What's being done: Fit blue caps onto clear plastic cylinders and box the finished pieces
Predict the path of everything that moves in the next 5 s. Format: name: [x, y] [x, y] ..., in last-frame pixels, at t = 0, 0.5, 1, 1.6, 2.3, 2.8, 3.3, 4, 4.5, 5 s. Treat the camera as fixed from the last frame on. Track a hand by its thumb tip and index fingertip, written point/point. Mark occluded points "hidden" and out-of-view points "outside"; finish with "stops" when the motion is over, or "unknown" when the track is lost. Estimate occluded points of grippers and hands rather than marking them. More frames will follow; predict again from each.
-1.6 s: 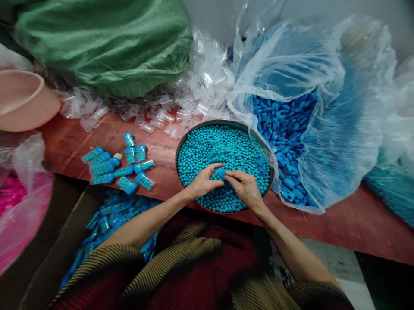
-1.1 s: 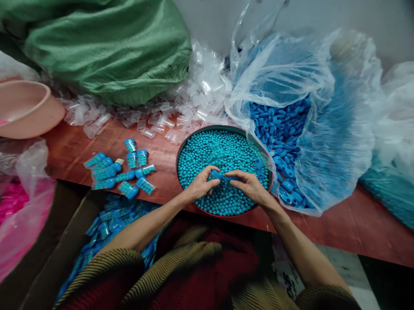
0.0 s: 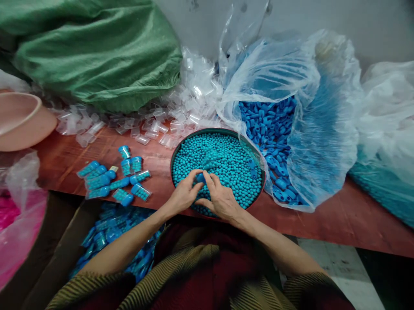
clear cylinder filled with beads: [200, 185] [143, 189] stops
blue cap: [200, 177] [150, 194] stops
clear cylinder filled with beads: hidden hidden hidden [209, 166] [212, 166] [212, 169] [214, 172] [213, 177] [207, 177] [147, 167]
blue cap: hidden hidden hidden [220, 165] [217, 165] [219, 170] [215, 164] [213, 169] [206, 168] [151, 163]
left hand: [201, 182]/[204, 174] [148, 172]/[149, 164] [157, 197]/[161, 189] [211, 168]/[211, 165] [216, 172]/[217, 158] [216, 173]/[217, 165] [217, 171]/[219, 159] [217, 173]/[215, 164] [213, 168]/[210, 166] [155, 163]/[151, 157]
right hand: [201, 195]/[203, 173] [245, 167]/[248, 165] [244, 165]/[246, 161] [222, 170]/[218, 165] [221, 165]/[214, 164] [223, 173]/[217, 166] [208, 184]/[214, 158] [207, 189]/[211, 165] [199, 188]/[204, 163] [262, 153]/[265, 144]

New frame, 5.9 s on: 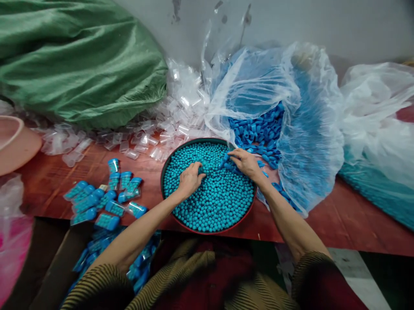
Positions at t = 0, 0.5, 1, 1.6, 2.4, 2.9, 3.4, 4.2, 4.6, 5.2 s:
clear cylinder filled with beads: hidden [196, 172] [197, 176] [198, 179] [198, 184] [199, 182] [203, 192] [138, 189] stops
blue cap: hidden hidden [230, 165] [204, 176] [202, 183] [206, 177] [203, 183] [142, 181] stops
left hand: [204, 174]/[202, 166] [201, 175]/[200, 172] [204, 179]/[202, 177] [205, 184]/[205, 179] [207, 186]/[208, 177] [206, 187]/[206, 172] [208, 187]/[210, 179] [176, 174]/[178, 168] [206, 171]/[204, 163] [206, 170]/[205, 166]
right hand: [232, 156]/[227, 154] [230, 169]/[231, 168] [233, 171]/[227, 165] [211, 179]/[205, 174] [210, 187]/[205, 187] [210, 181]/[207, 170] [197, 200]/[204, 175] [211, 159]/[219, 155] [218, 168]/[218, 164] [214, 166]/[213, 160]

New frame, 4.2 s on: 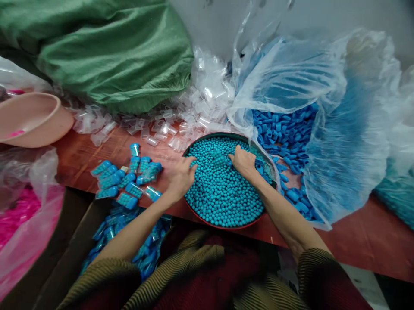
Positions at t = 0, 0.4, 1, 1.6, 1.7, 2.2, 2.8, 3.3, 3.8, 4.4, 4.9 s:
clear cylinder filled with beads: hidden [220, 161] [221, 159] [223, 172] [223, 171] [223, 175] [220, 179] [221, 176] [219, 176] [217, 182] [220, 184]
blue cap: hidden [237, 161] [231, 159] [228, 170] [227, 170] [226, 172] [226, 177] [226, 174] [224, 175] [235, 180] [239, 180]
left hand: [194, 165]/[196, 159] [222, 166]/[221, 158] [222, 165]/[222, 161] [228, 177]/[228, 168] [228, 176]/[228, 165] [228, 176]/[228, 168] [227, 184]/[226, 171] [227, 183]/[227, 169] [226, 182]/[224, 172] [224, 180]/[222, 172] [227, 183]/[226, 175]
right hand: [229, 155]/[237, 152] [234, 164]/[235, 160] [231, 162]/[231, 156] [233, 171]/[227, 168] [231, 172]/[226, 171] [231, 174]/[227, 172] [227, 179]/[225, 178] [230, 180]/[227, 180] [229, 182]/[225, 179] [234, 182]/[230, 178] [236, 181]/[232, 175]

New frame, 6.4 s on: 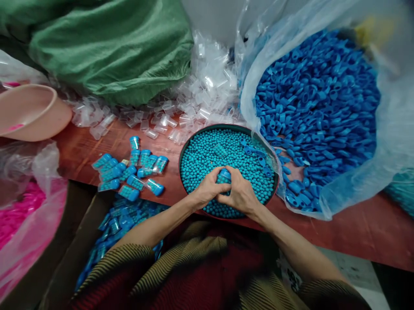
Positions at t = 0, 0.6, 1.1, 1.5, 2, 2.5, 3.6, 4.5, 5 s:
clear cylinder filled with beads: [223, 182] [222, 180] [222, 179] [221, 179] [224, 181] [222, 186] [167, 164] stops
blue cap: [224, 174] [226, 177] [228, 174] [227, 176] [225, 172] [222, 177] [169, 157] stops
clear cylinder filled with beads: [221, 150] [221, 150] [221, 150] [221, 150] [221, 150] [221, 150] [220, 150] [221, 159] [220, 164]
left hand: [233, 186]/[230, 170] [228, 192]/[227, 169] [228, 189]/[229, 165] [227, 186]/[229, 166] [226, 182]/[228, 165] [228, 182]/[228, 174] [221, 154]/[222, 148] [224, 163]/[225, 159] [223, 167]/[225, 160]
right hand: [215, 192]/[222, 167] [226, 182]/[221, 176] [228, 177]/[224, 170] [228, 178]/[222, 171] [215, 191]/[225, 165] [214, 192]/[224, 168] [224, 151]/[222, 147] [230, 155]/[231, 155] [238, 155]/[234, 148]

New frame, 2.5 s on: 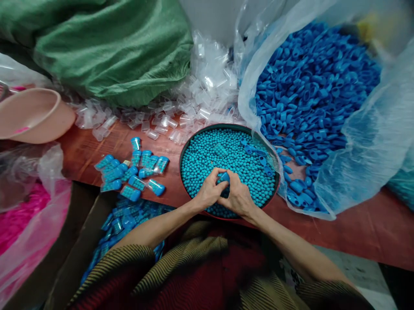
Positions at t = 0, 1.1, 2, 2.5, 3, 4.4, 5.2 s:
clear cylinder filled with beads: [223, 186] [169, 165] stops
blue cap: [223, 177] [171, 158] stops
clear cylinder filled with beads: [221, 150] [221, 150] [222, 159] [221, 164] [207, 163] [224, 171] [226, 166]
blue cap: hidden hidden hidden [238, 164] hidden [228, 169] [231, 163]
left hand: [229, 182]/[229, 174] [222, 154]/[223, 148] [225, 163]/[226, 159] [224, 167]/[226, 160] [212, 166]/[212, 159] [228, 174]/[231, 166] [229, 174]/[231, 159]
right hand: [215, 191]/[225, 168] [225, 151]/[223, 147] [231, 155]/[232, 155] [239, 155]/[235, 148] [232, 163]/[218, 161] [229, 169]/[219, 163] [232, 169]/[230, 164]

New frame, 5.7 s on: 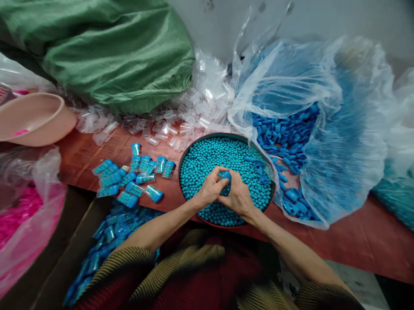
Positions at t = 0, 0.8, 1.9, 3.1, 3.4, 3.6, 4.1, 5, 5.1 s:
clear cylinder filled with beads: [224, 184] [136, 178] hidden hidden hidden hidden hidden hidden hidden
blue cap: [225, 176] [144, 176] hidden hidden hidden hidden hidden hidden hidden
left hand: [229, 180]/[229, 174] [141, 176]/[136, 167] [214, 149]/[217, 142] [216, 132]/[217, 137] [215, 142]/[216, 146] [213, 143]/[214, 143] [221, 174]/[222, 176] [214, 177]/[217, 176] [214, 182]/[218, 179]
right hand: [214, 190]/[225, 167] [209, 222]/[199, 213] [230, 154]/[220, 151] [226, 143]/[219, 144] [237, 144]/[232, 142] [229, 168]/[231, 160] [223, 171]/[219, 171] [224, 178]/[219, 178] [223, 179]/[221, 184]

